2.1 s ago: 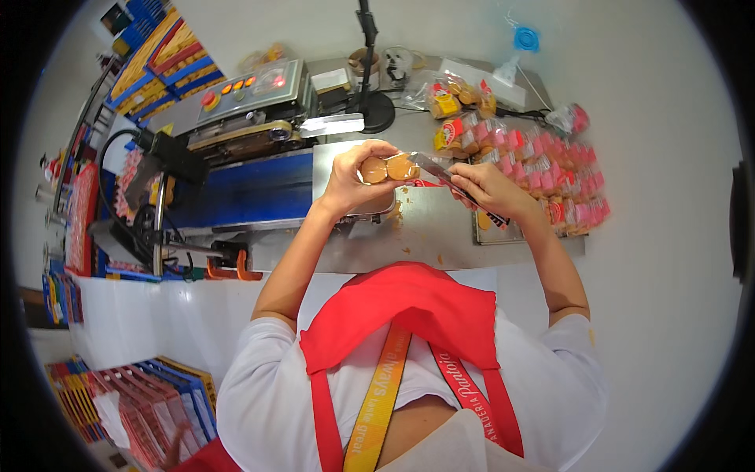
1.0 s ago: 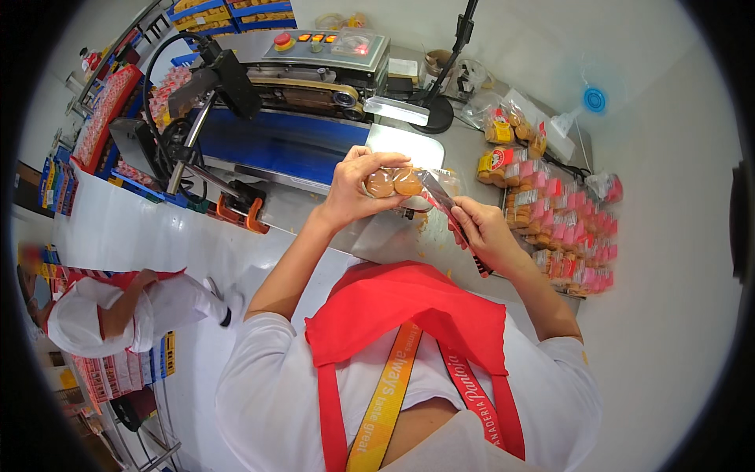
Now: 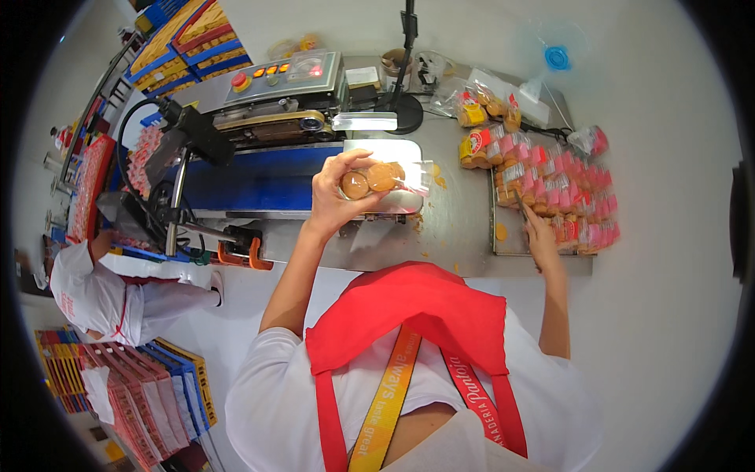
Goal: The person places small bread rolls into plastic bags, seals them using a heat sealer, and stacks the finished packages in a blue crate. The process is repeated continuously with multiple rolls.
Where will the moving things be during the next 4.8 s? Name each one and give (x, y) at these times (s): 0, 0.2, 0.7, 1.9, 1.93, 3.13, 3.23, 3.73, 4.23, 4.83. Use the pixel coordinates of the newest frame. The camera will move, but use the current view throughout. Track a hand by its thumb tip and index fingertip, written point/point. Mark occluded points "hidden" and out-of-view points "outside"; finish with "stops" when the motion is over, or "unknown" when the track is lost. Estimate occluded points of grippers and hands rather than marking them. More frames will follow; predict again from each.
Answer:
bag of bread rolls with red and yellow label: (377, 179) (389, 161) (394, 143) (351, 132) (353, 134) (351, 141) (349, 146) (346, 163) (344, 156) (362, 155)
metal tongs with black grips: (527, 222) (519, 268) (518, 300) (446, 217) stops
left hand: (381, 191)/(369, 153) (391, 175)/(373, 141) (402, 161)/(389, 125) (332, 124)/(347, 117) (333, 125)/(346, 114) (347, 139)/(340, 120) (342, 136)/(335, 118) (339, 146)/(342, 143) (336, 139)/(337, 135) (353, 125)/(345, 121)
right hand: (527, 225)/(525, 209) (518, 280)/(521, 258) (518, 289)/(515, 278) (392, 83)/(413, 68) (375, 94)/(399, 76) (383, 142)/(385, 126) (381, 139)/(382, 131) (379, 142)/(381, 146) (381, 138)/(378, 136) (388, 126)/(399, 119)

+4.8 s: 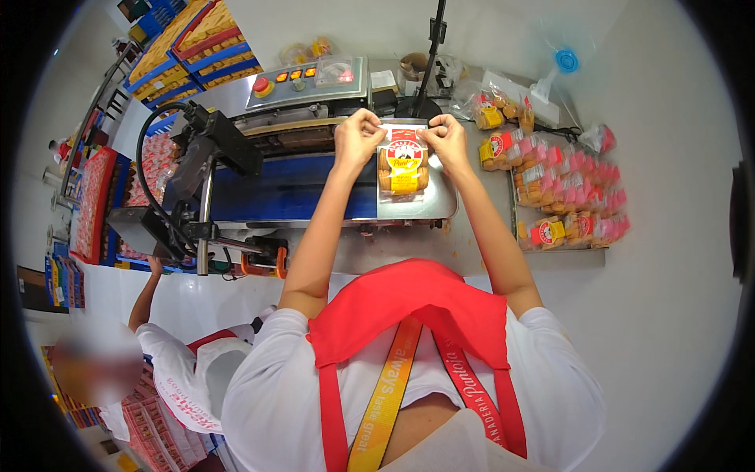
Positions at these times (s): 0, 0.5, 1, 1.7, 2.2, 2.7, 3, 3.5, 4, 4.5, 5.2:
bag of bread rolls with red and yellow label: (403, 163) (404, 158) (368, 164) (333, 151) (302, 144) (302, 144) (302, 144) (302, 144) (302, 144) (302, 144) hidden
bag of bread rolls with red and yellow label: (507, 104) (507, 104) (507, 104) (512, 102) (517, 69) (546, 93) (516, 109) (503, 105) stops
left hand: (384, 131)/(377, 127) (381, 128)/(382, 125) (365, 172)/(355, 147) (359, 189)/(346, 152) (401, 173)/(399, 140) (419, 268)/(434, 251) (396, 289)/(405, 278) (407, 290)/(410, 281) (409, 296)/(411, 289) (375, 343)/(379, 338) (415, 330)/(423, 326)
right hand: (418, 132)/(428, 125) (410, 131)/(415, 130) (358, 145)/(366, 133) (523, 105)/(530, 103) (541, 70)/(538, 70) (556, 79)/(556, 79) (533, 98)/(535, 99) (449, 177)/(447, 173) (482, 222)/(487, 205) (480, 265)/(485, 251) (503, 170)/(504, 159)

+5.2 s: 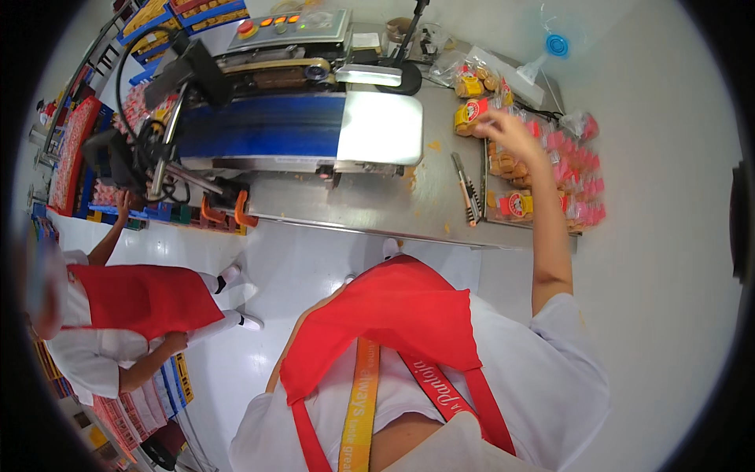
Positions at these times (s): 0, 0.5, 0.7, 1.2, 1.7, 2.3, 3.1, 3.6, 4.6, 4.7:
bag of bread rolls with red and yellow label: (485, 76) (472, 77) (474, 78) (469, 49) (333, 79) (285, 173) (233, 324) (215, 342) (169, 315) (175, 310)
left hand: (370, 288)/(379, 286) (334, 272)/(339, 274) (336, 276)/(341, 279) (425, 113)/(409, 71) (353, 114)/(279, 55) (310, 204)/(229, 162) (262, 346)/(202, 298) (242, 357)/(195, 325) (198, 306)/(150, 315) (202, 308)/(153, 309)
right hand: (477, 130)/(480, 123) (474, 73)/(482, 71) (480, 67)/(484, 67) (496, 37)/(489, 40) (411, 34)/(402, 30) (298, 153)/(281, 152) (209, 311)/(208, 304) (187, 320)/(192, 316) (191, 316)/(175, 304) (192, 313)/(174, 282)

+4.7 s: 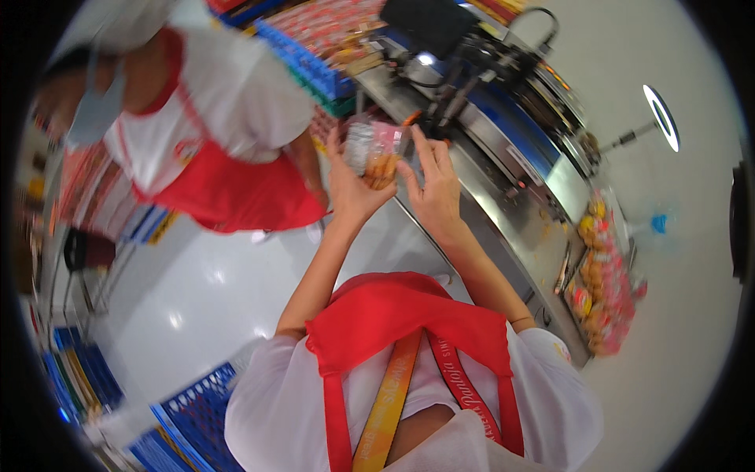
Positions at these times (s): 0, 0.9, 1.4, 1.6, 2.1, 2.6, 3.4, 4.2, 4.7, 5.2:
bag of bread rolls with red and yellow label: (375, 153) (633, 222) (614, 222) stops
bag of bread rolls with red and yellow label: (593, 230) (593, 230) (593, 230) (600, 221) (625, 183) (606, 163) (598, 171) (583, 168) (579, 167) (589, 159)
left hand: (394, 178)/(337, 131) (558, 249)/(567, 235) (582, 243)/(586, 235) (594, 241)/(603, 229) (611, 171)/(612, 177) (587, 163)/(591, 138) (578, 162)/(578, 161) (568, 148)/(569, 144) (557, 147)/(559, 146) (558, 156)/(561, 146)
right hand: (396, 171)/(417, 136) (627, 226)/(636, 231) (598, 225)/(604, 229) (600, 215)/(603, 219) (637, 183)/(653, 169) (592, 176)/(613, 182) (593, 179)/(592, 178) (577, 165)/(583, 168) (571, 161)/(572, 161) (562, 152)/(564, 150)

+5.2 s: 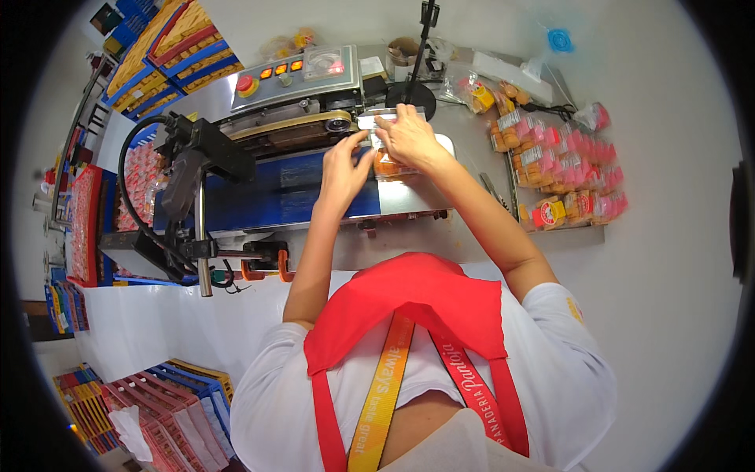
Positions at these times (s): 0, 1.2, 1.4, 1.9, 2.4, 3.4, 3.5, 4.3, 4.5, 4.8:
bag of bread rolls with red and yellow label: (392, 153) (315, 171) (315, 171) (315, 171) (315, 171) (315, 171) (315, 171) hidden hidden hidden
bag of bread rolls with red and yellow label: (508, 131) (493, 112) (477, 123) (414, 129) (413, 137) (405, 154) (402, 152) (399, 151) (387, 155) (354, 157)
left hand: (372, 151)/(366, 131) (496, 140)/(484, 88) (461, 109)/(473, 108) (405, 138)/(383, 97) (392, 130)/(389, 122) (384, 125)/(371, 111) (383, 124)/(368, 109) (379, 120)/(377, 119) (379, 146)/(366, 126) (349, 166)/(333, 138)
right hand: (375, 132)/(378, 119) (496, 77)/(498, 84) (518, 89)/(517, 51) (430, 145)/(458, 112) (432, 126)/(430, 122) (420, 121)/(425, 114) (418, 118)/(425, 111) (392, 130)/(392, 122) (376, 131)/(376, 118) (339, 139)/(353, 128)

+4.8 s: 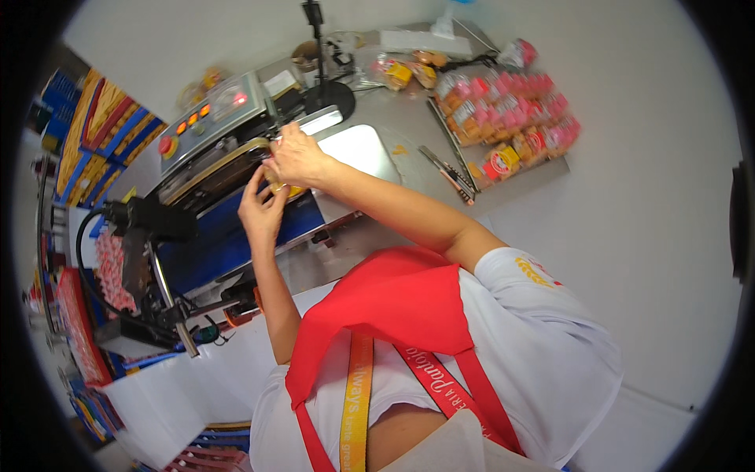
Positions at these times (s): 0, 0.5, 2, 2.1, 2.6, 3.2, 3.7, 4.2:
bag of bread rolls with red and yellow label: (284, 177) (268, 181) (194, 220) (194, 220) (194, 220) (194, 220) hidden hidden
bag of bread rolls with red and yellow label: (468, 122) (471, 122) (374, 138) (374, 141) (380, 138) (426, 35) (431, 46) (431, 46)
left hand: (285, 186)/(263, 165) (258, 194)/(235, 176) (374, 176)/(339, 104) (372, 179)/(340, 105) (378, 180)/(345, 109) (361, 146)/(290, 98) (346, 171)/(315, 137) (408, 180)/(401, 145)
right hand: (269, 164)/(280, 148) (475, 116)/(480, 112) (384, 135)/(383, 121) (387, 146)/(382, 140) (397, 141)/(394, 116) (419, 31)/(425, 23) (471, 85)/(485, 85) (481, 119)/(487, 116)

